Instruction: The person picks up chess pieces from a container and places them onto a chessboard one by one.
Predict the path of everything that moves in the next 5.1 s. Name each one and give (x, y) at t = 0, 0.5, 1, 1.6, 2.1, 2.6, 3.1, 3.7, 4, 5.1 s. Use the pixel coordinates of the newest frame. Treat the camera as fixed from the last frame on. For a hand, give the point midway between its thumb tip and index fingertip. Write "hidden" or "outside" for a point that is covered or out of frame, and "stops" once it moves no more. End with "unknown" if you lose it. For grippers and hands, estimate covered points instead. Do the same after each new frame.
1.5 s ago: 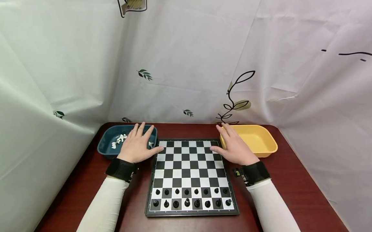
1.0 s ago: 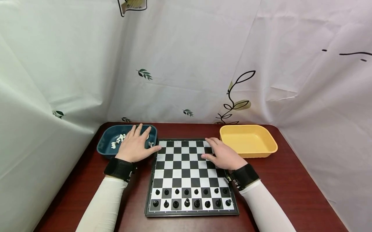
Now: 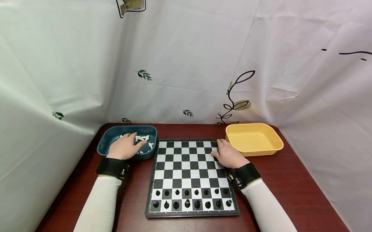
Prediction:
left hand: (139, 138) (137, 139) (130, 143) (132, 150) (133, 156) (140, 145) (146, 154) (143, 158) (142, 159) (142, 148)

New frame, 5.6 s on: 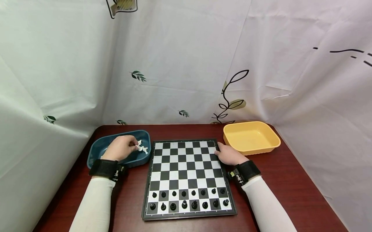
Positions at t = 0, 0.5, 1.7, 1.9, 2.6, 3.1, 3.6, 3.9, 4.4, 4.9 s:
tall white chess piece: (140, 148) (140, 144) (160, 138) (168, 138) (185, 142) (189, 143) stops
left hand: (137, 147) (139, 142) (161, 136) (169, 137) (187, 141) (191, 142) (192, 142) (191, 142) (189, 142) (172, 136)

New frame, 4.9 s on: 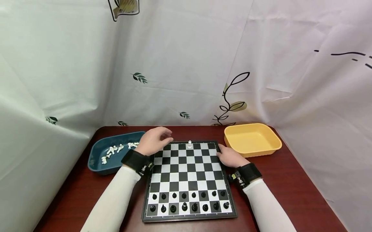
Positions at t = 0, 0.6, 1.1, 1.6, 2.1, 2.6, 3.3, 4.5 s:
left hand: (173, 137) (135, 134) (128, 137) (127, 132) (118, 128) (134, 143) (138, 152) (137, 151)

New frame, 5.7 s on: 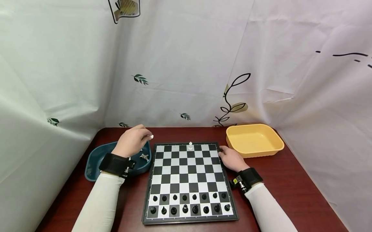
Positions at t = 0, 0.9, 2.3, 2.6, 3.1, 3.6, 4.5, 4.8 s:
white chess pawn: (151, 137) (194, 144) (213, 152) stops
left hand: (151, 138) (194, 145) (215, 154) (216, 154) (216, 153) (214, 151) (184, 129) (173, 128)

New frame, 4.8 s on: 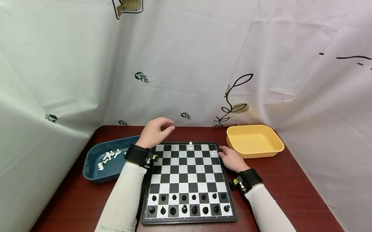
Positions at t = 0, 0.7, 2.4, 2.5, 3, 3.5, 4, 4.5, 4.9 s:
tall white chess piece: (137, 149) (137, 149) (139, 146) (139, 146) (141, 143) (140, 142) (139, 142) (142, 138) (150, 135)
left hand: (174, 127) (145, 136) (135, 149) (135, 149) (136, 148) (136, 146) (137, 139) (140, 134) (149, 131)

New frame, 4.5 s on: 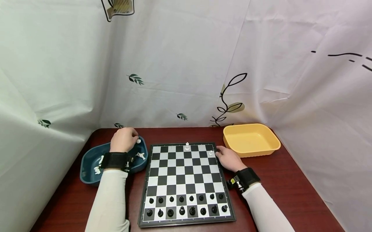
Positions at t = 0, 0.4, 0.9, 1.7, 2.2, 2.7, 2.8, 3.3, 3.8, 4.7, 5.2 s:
tall white chess piece: (138, 140) (146, 137) (163, 140) (179, 147) stops
left hand: (136, 137) (145, 133) (164, 138) (180, 145) (181, 145) (180, 146) (180, 146) (181, 145) (176, 141) (150, 136) (143, 143)

